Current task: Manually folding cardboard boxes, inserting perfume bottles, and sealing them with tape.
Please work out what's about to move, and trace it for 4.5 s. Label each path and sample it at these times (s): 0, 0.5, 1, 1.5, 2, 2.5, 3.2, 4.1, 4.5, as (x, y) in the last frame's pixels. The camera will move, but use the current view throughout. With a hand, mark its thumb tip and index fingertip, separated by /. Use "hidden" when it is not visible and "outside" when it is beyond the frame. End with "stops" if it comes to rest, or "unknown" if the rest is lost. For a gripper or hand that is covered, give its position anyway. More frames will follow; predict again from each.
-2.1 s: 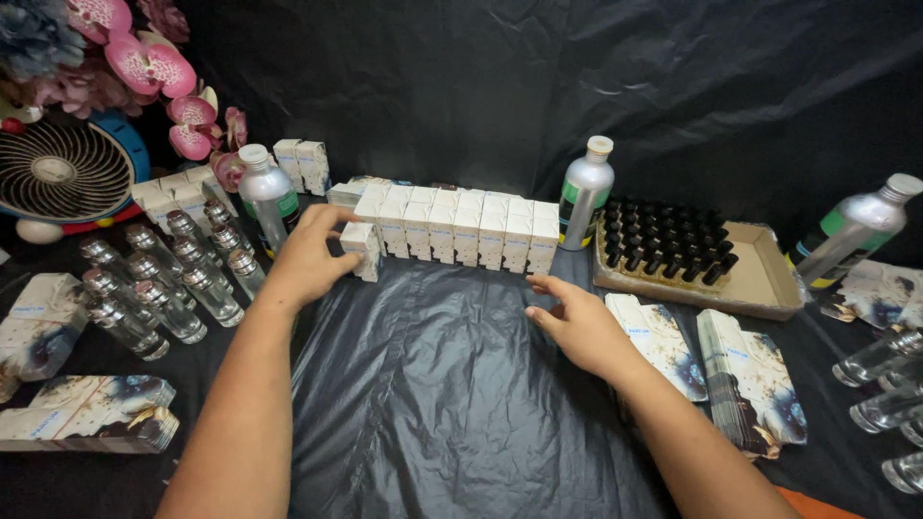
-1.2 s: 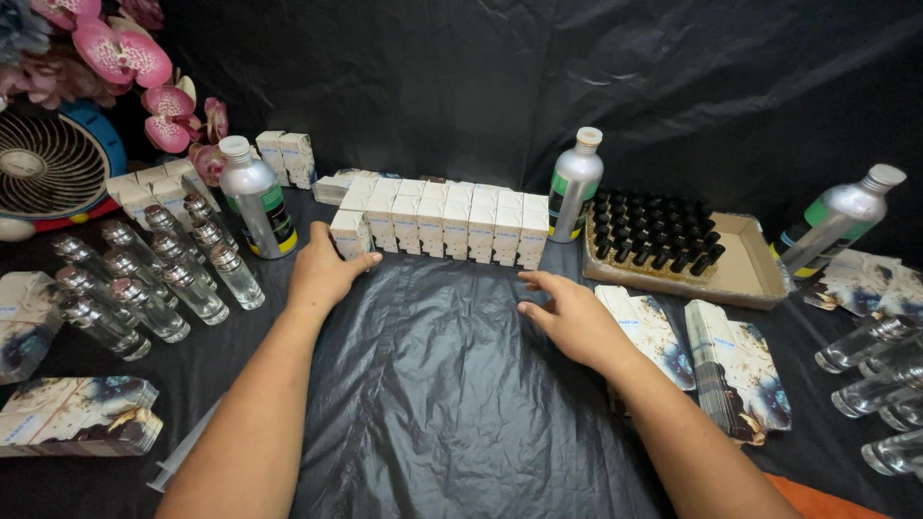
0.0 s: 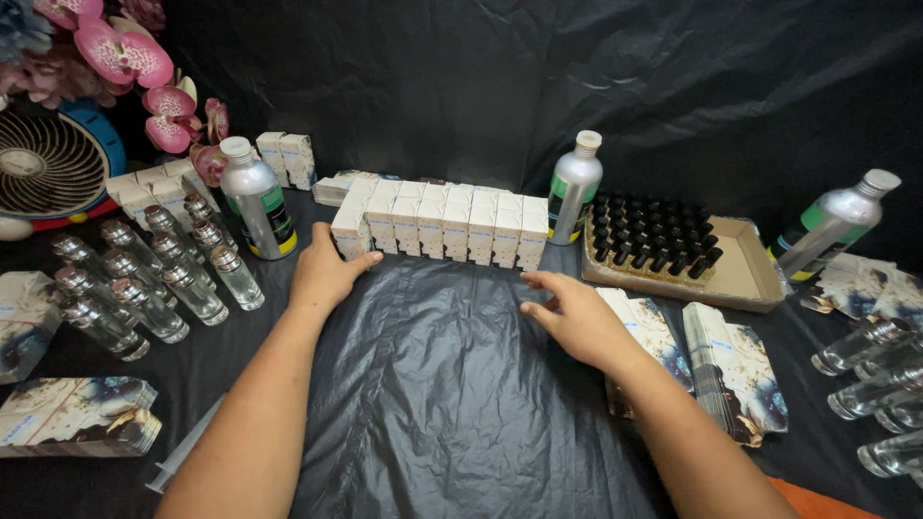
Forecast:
folding perfume carton with blue floral print: (655, 334) (655, 334) (655, 334) (657, 353) (669, 347) (572, 304) (559, 300) (553, 281) (551, 271)
left hand: (378, 254)/(334, 236) (377, 254)/(334, 235) (376, 253)/(333, 234) (390, 221)/(329, 191) (502, 308)/(499, 289) (512, 308)/(513, 283) (533, 339)/(532, 297) (534, 321)/(528, 317) (528, 308)/(523, 304)
right hand: (527, 306)/(524, 278) (582, 273)/(583, 243) (602, 287)/(615, 253) (617, 320)/(637, 270) (644, 310)/(652, 263) (563, 267)/(559, 256) (539, 269)/(547, 261) (544, 266)/(543, 256) (515, 295)/(515, 277)

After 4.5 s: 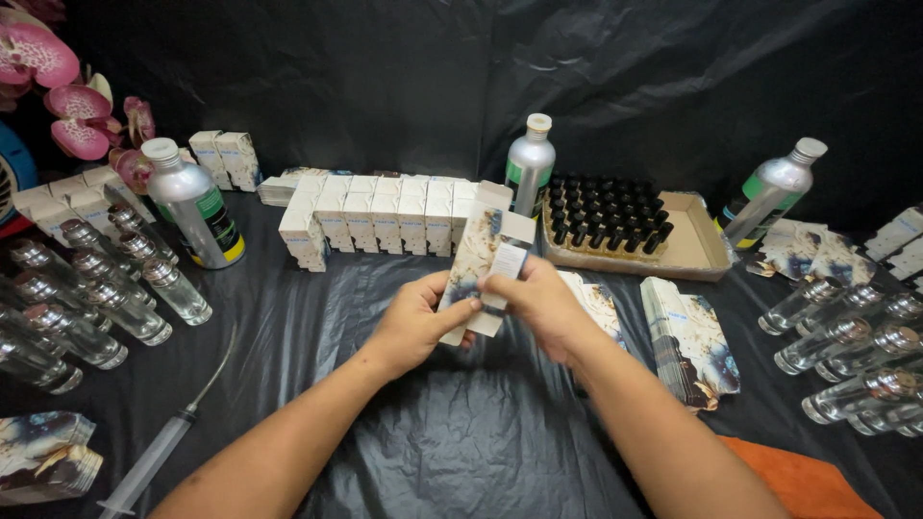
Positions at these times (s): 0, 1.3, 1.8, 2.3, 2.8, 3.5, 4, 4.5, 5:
folding perfume carton with blue floral print: (485, 264) (490, 273) (473, 257) (453, 274) (457, 278) (468, 293) (465, 293) (463, 298) (470, 289)
left hand: (486, 298)/(481, 294) (482, 313)/(478, 310) (458, 276)/(446, 263) (467, 290)/(458, 278) (471, 296)/(462, 285) (477, 304)/(468, 294) (476, 301)/(468, 292) (454, 279)/(447, 279) (451, 275)/(444, 270)
right hand: (471, 286)/(470, 268) (499, 259)/(496, 247) (507, 258)/(525, 225) (463, 320)/(461, 303) (463, 323)/(465, 309) (475, 300)/(471, 295) (461, 302)/(461, 296) (465, 303)/(466, 303) (484, 277)/(470, 285)

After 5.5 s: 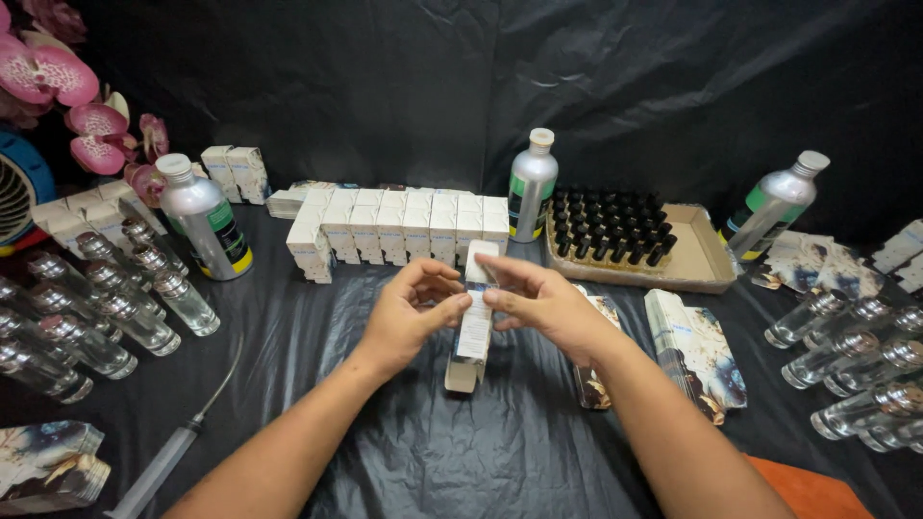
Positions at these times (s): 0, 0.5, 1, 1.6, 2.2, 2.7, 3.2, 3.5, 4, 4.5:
folding perfume carton with blue floral print: (473, 320) (489, 331) (501, 356) (497, 353) (495, 353) (491, 352) (494, 355) (495, 355) (492, 354) (488, 351)
left hand: (467, 301)/(457, 275) (484, 325)/(486, 287) (498, 341)/(501, 304) (494, 336)/(496, 299) (493, 337)/(493, 300) (490, 335)/(493, 300) (492, 338)/(495, 301) (494, 339)/(498, 303) (491, 336)/(495, 301) (487, 334)/(490, 298)
right hand: (479, 297)/(478, 261) (494, 293)/(501, 252) (491, 280)/(497, 271) stops

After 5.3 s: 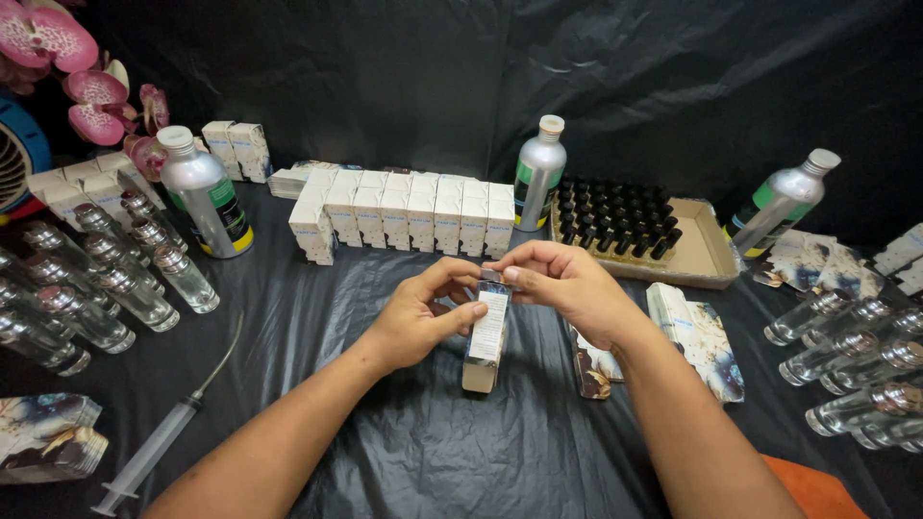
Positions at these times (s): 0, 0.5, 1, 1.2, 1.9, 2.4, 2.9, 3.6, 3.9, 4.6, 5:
folding perfume carton with blue floral print: (486, 327) (482, 324) (487, 280) (501, 278) (496, 300) (504, 329) stops
left hand: (483, 308)/(487, 275) (476, 295)/(478, 256) (459, 278)/(444, 248) (491, 331)/(474, 254) (491, 334)/(492, 266) (500, 350)/(503, 291) stops
right hand: (501, 274)/(492, 266) (493, 297)/(489, 257) (503, 291)/(512, 217) (500, 265)/(542, 207) (486, 299)/(506, 257) (495, 268)/(501, 253) stops

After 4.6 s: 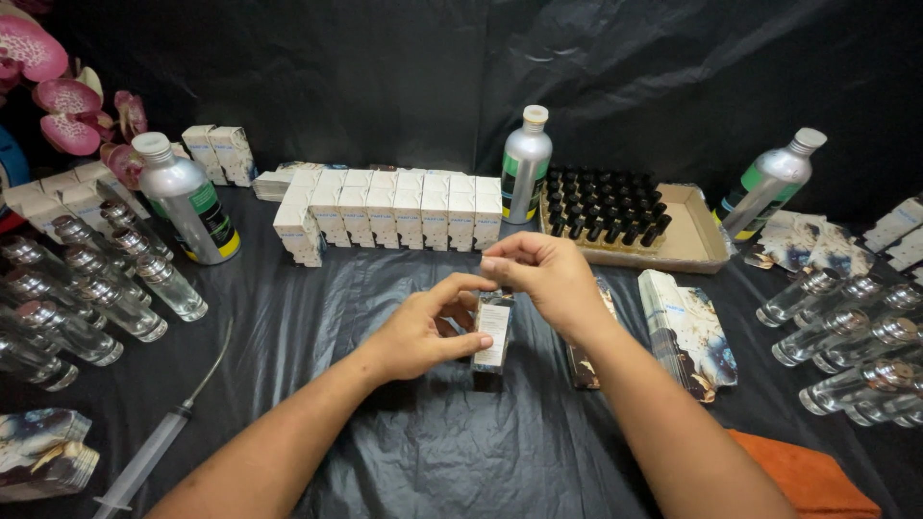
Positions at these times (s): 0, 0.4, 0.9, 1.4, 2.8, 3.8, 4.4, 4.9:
folding perfume carton with blue floral print: (490, 330) (489, 327) (487, 328) (484, 322) (476, 293) (474, 292) (484, 302) (478, 301)
small perfume bottle with black cap: hidden hidden hidden hidden hidden hidden (517, 229) (486, 262)
left hand: (486, 342)/(491, 286) (487, 338)/(491, 285) (483, 337)/(487, 282) (480, 333)/(484, 280) (470, 312)/(463, 257) (468, 308)/(460, 257) (483, 321)/(476, 262) (479, 321)/(472, 260)
right hand: (485, 268)/(486, 254) (487, 263)/(490, 252) (490, 262)/(489, 249) (500, 254)/(487, 233) (649, 195)/(654, 173) (700, 203)/(704, 178) (526, 223)/(539, 179) (481, 259)/(486, 231)

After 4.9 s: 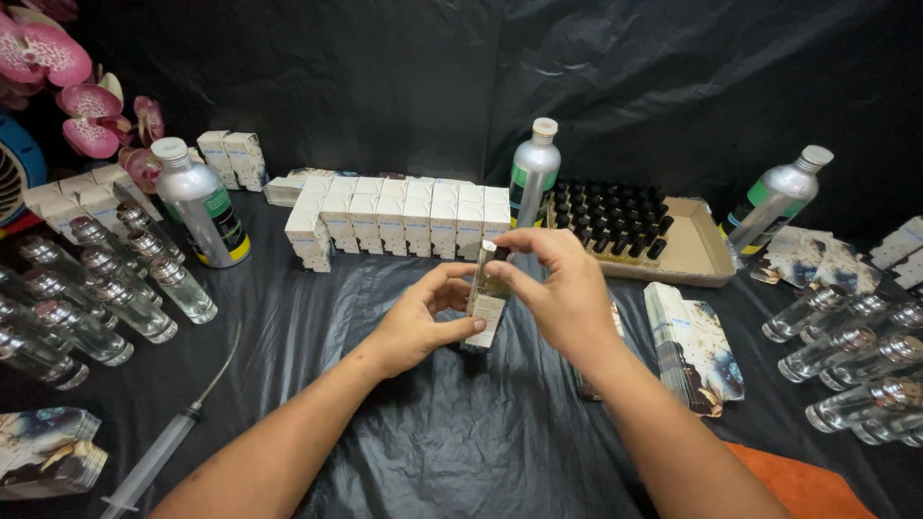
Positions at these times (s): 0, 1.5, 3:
folding perfume carton with blue floral print: (486, 308) (481, 304) (471, 280)
left hand: (487, 328)/(481, 267) (481, 317)/(480, 268) (465, 297)/(462, 249)
right hand: (491, 267)/(497, 240) (479, 293)/(505, 235) (464, 309)/(478, 270)

